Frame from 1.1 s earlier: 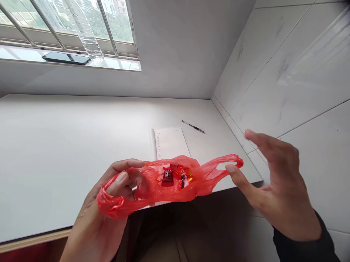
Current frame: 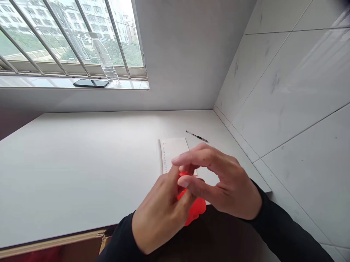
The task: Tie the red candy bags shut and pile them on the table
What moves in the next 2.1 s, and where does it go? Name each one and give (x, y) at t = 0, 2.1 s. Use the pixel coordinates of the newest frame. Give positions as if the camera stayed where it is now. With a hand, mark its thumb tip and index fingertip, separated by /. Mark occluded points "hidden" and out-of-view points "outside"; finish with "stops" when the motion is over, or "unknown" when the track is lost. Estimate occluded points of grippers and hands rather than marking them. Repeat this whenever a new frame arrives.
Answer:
red plastic candy bag: (190, 200) outside
right hand: (187, 174)/(177, 157) outside

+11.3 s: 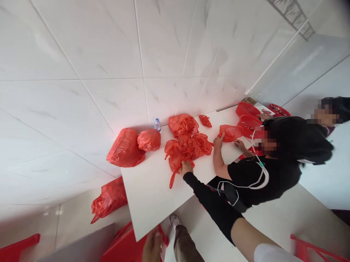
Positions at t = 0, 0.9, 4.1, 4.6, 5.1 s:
left hand: (163, 218)/(162, 217) (175, 157)/(170, 151) unknown
right hand: (174, 168)/(176, 164) (186, 148)/(186, 143) unknown

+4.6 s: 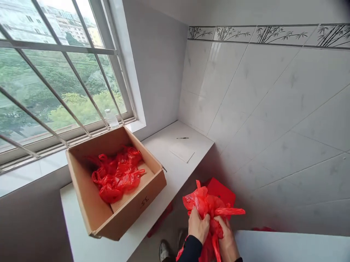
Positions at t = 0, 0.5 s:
bunch of red candy bags: (208, 211) (172, 143)
left hand: (203, 215)/(202, 212) (172, 141)/(172, 143)

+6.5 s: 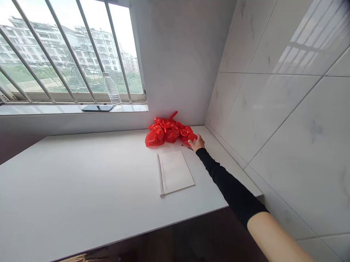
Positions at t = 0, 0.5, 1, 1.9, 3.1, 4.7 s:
red plastic candy bag: (189, 137) (186, 134) (168, 155) (169, 174) (159, 193) (164, 200)
right hand: (190, 139)/(193, 136) (189, 129)/(188, 129) (179, 153)/(175, 152) (178, 170)/(177, 165) (173, 194)/(175, 198) (179, 199)/(174, 196)

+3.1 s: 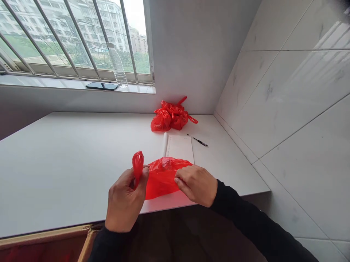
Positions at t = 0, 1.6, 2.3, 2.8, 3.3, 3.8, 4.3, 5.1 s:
red plastic candy bag: (163, 177) (167, 184) (168, 185) (170, 184) (171, 184) (170, 183) (172, 183) (174, 181)
left hand: (149, 171)/(148, 173) (146, 166)/(148, 173) (149, 167)/(151, 171) (152, 168)/(155, 170) stops
right hand: (177, 179)/(179, 183) (183, 184)/(177, 180) (180, 184)/(172, 178) (181, 191)/(170, 185) (182, 182)/(177, 175) (178, 183)/(168, 177) (190, 181)/(181, 168) (200, 166)/(202, 143)

